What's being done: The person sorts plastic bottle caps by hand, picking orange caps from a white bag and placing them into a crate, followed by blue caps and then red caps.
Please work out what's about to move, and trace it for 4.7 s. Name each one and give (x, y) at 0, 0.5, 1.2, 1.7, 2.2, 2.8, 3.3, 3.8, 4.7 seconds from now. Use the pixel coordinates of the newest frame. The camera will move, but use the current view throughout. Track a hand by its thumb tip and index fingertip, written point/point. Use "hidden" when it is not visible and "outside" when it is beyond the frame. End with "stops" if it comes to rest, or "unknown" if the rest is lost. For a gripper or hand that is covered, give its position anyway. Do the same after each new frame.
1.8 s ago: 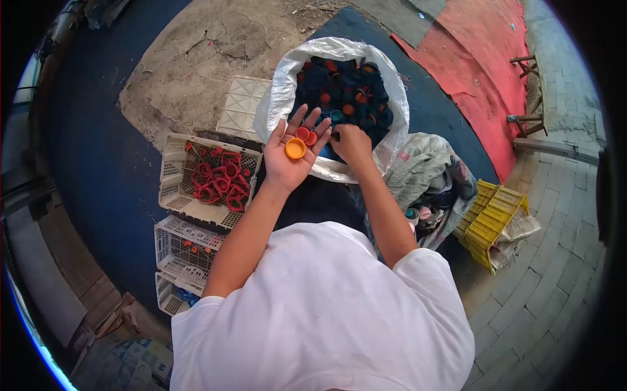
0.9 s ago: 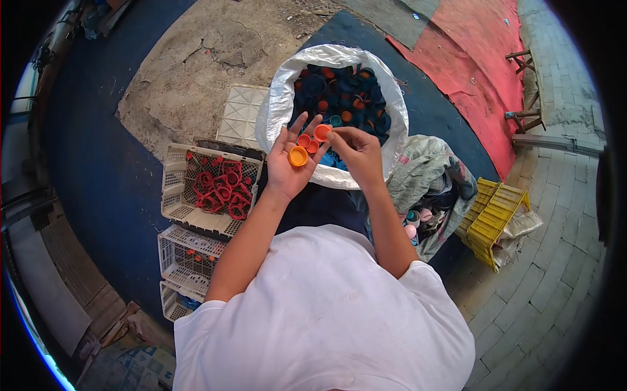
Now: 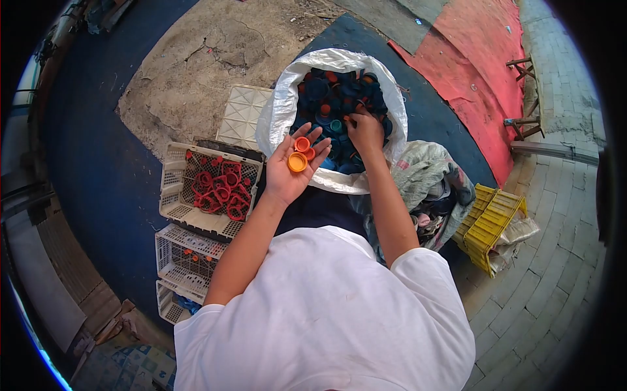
handful of orange bottle caps: (301, 155) (304, 150) (299, 152) (216, 193) (189, 279) (192, 298) (187, 292) hidden hidden
small orange bottle cap: (348, 119) (329, 140) (313, 154) (228, 186) (191, 271) (194, 294) hidden hidden hidden
left hand: (287, 134)/(308, 125) (285, 130)/(309, 118) (268, 132)/(292, 115) (186, 195)/(190, 172) (177, 293)/(169, 277) (183, 308)/(181, 297) (183, 303)/(183, 289) (184, 305)/(185, 291) (190, 261)/(197, 253)
right hand: (349, 121)/(351, 116) (331, 141)/(332, 131) (336, 128)/(319, 112) (227, 159)/(210, 152) (172, 263)/(170, 262) (180, 289)/(183, 287) (181, 288)/(185, 285) (185, 287)/(190, 280) (255, 244)/(256, 237)

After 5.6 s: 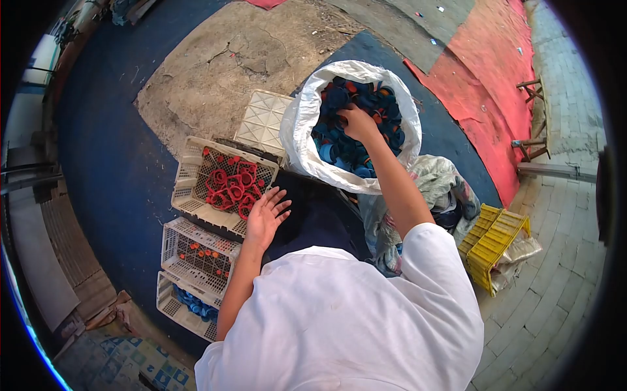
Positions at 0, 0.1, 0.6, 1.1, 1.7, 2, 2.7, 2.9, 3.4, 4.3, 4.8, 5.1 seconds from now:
handful of red-orange bottle caps: hidden hidden hidden hidden hidden (354, 139) (348, 145) (349, 146) (334, 151) (325, 163) (331, 157) (332, 157)
light orange bottle cap: hidden hidden hidden hidden hidden hidden hidden hidden hidden hidden (363, 134) (328, 156)
left hand: (263, 195)/(278, 189) (260, 196)/(275, 188) (263, 189)/(278, 183) (294, 160)/(304, 153) (348, 136)/(356, 138) (350, 132)/(359, 135) (345, 133)/(353, 134) (346, 134)/(353, 139) (329, 134)/(344, 134) (319, 147)/(334, 145) (322, 141)/(342, 139) (321, 140)/(342, 140)
right hand: (346, 124)/(339, 115) (345, 122)/(338, 114) (344, 125)/(343, 117) (352, 130)/(356, 122) (361, 139)/(363, 134) (355, 145)/(360, 134) (357, 152)/(366, 133) (350, 156)/(354, 132) (360, 156)/(371, 139) (376, 119)/(378, 114) (359, 137)/(364, 127) (328, 165)/(334, 142)

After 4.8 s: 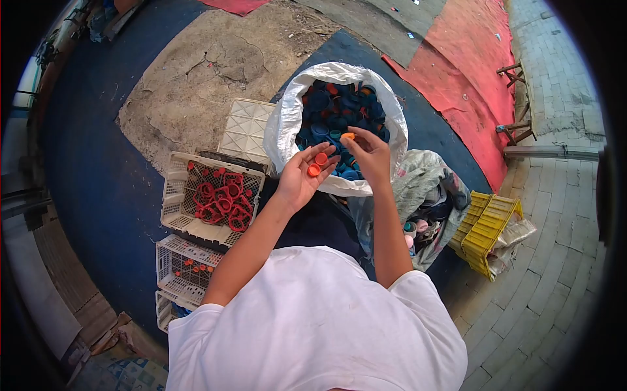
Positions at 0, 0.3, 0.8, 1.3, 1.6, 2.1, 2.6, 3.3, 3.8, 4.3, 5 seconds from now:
light orange bottle cap: (348, 137) (315, 164) (303, 162) (307, 168) (305, 170) (304, 172) (304, 173) (306, 168) (304, 169) hidden hidden
pair of red bottle caps: hidden hidden hidden hidden hidden hidden hidden (363, 144) (362, 148) (345, 145) (353, 148)
left hand: (308, 148)/(327, 144) (306, 147)/(327, 145) (299, 145)/(318, 139) (305, 150)/(325, 146) (302, 152)/(322, 149) (302, 153)/(324, 149) (302, 155)/(322, 150) (304, 152)/(323, 147) (305, 153)/(321, 151) (331, 146)/(343, 154) (334, 148)/(335, 147)
right hand: (345, 141)/(349, 130) (316, 172)/(319, 149) (328, 160)/(335, 144) (364, 109)/(362, 105) (363, 112)/(362, 107) (365, 113)/(364, 106) (361, 113)/(361, 108) (364, 145)/(365, 139) (369, 145)/(368, 140) (352, 143)/(351, 137) (359, 145)/(360, 141)

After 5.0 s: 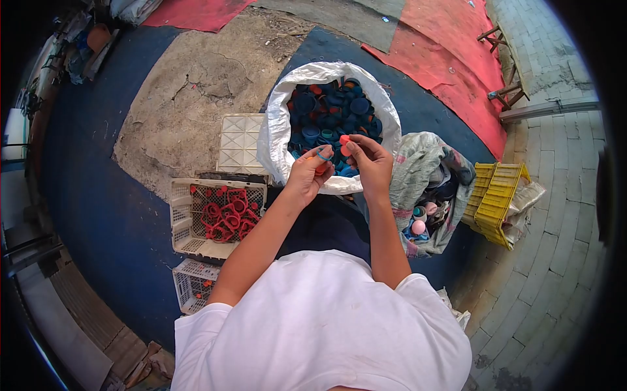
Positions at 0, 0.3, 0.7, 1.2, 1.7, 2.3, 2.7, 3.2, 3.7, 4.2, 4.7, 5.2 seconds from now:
handful of red-orange bottle caps: (322, 169) (323, 169) (318, 167) (320, 157) (314, 165) (239, 210) (210, 291) (210, 342) (208, 334) hidden hidden hidden
light orange bottle cap: hidden hidden hidden (310, 162) (304, 168) (229, 220) (206, 301) (209, 346) (205, 333) hidden hidden hidden
pair of red bottle caps: (345, 146) (351, 142) (344, 148) (326, 166) (309, 184) (238, 230) (215, 305) (217, 349) (215, 335) (214, 323) (205, 280) hidden
left hand: (326, 149)/(327, 148) (326, 154)/(327, 148) (321, 153)/(326, 145) (301, 148)/(318, 140) (293, 152)/(311, 134) (206, 220)/(214, 196) (192, 309)/(185, 288) (204, 354)/(194, 341) (200, 342)/(194, 329) (205, 327)/(202, 316) (192, 291)/(201, 274) (215, 261)/(223, 249)
right hand: (350, 142)/(350, 137) (356, 139)/(356, 134) (348, 147)/(348, 139) (314, 181)/(309, 168) (343, 152)/(333, 135) (257, 185)/(239, 178) (204, 268)/(196, 266) (198, 334)/(196, 331) (207, 343)/(196, 321) (209, 322)/(210, 318) (207, 280)/(209, 270) (278, 233)/(273, 231)

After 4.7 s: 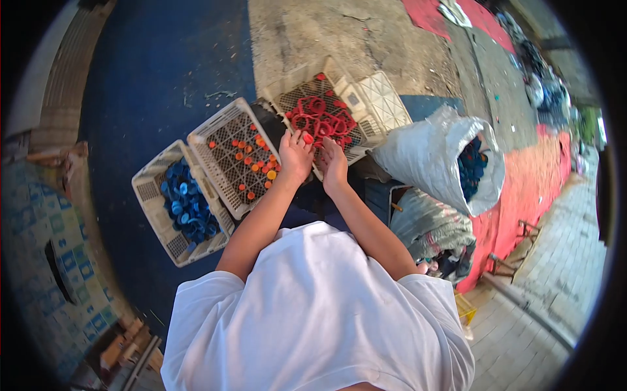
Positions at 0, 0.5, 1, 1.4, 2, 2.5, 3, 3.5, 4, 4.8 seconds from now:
blue caps with a curved strap: hidden hidden hidden hidden hidden (466, 174) (481, 179) (489, 177) (486, 175) (488, 171)
left hand: (287, 130)/(300, 130) (339, 137)/(353, 139) (440, 149)/(445, 154) (443, 152)/(452, 159) (451, 138)/(458, 147) (455, 134)/(462, 143) (476, 147)/(481, 154) (488, 161)/(494, 171) (485, 159)/(490, 166) (490, 158)/(499, 164)
right hand: (334, 140)/(326, 136) (414, 176)/(409, 171) (477, 187)/(477, 181) (471, 184)/(472, 181) (455, 173)/(462, 164) (465, 176)/(468, 174) (484, 182)/(483, 179) (491, 182)/(493, 179) (495, 183)/(494, 179) (496, 179)/(494, 174)

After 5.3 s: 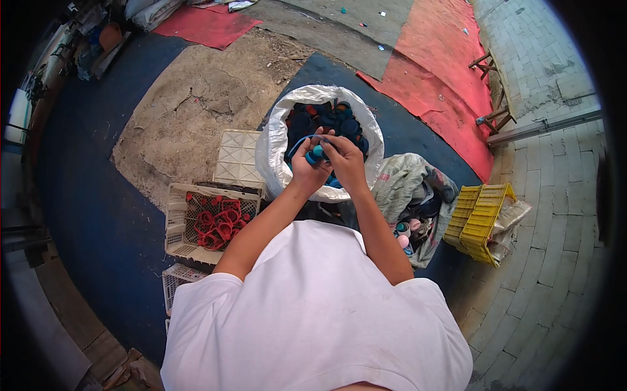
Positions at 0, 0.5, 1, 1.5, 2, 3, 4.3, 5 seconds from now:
large round blue cap: hidden hidden hidden hidden (302, 156) (294, 171) (295, 169) (301, 168)
small teal bottle caps: hidden hidden hidden hidden hidden hidden (359, 148) (318, 154)
left hand: (306, 138)/(321, 130) (294, 137)/(315, 128) (292, 149)/(308, 136) (283, 145)/(308, 132) (279, 139)/(304, 127) (279, 143)/(296, 130) (280, 143)/(299, 129) (287, 143)/(306, 131)
right hand: (325, 144)/(323, 137) (322, 152)/(324, 138) (349, 141)/(346, 130) (351, 139)/(351, 133) (309, 172)/(306, 163) (346, 153)/(347, 146) (369, 149)/(363, 136) (325, 150)/(322, 142)

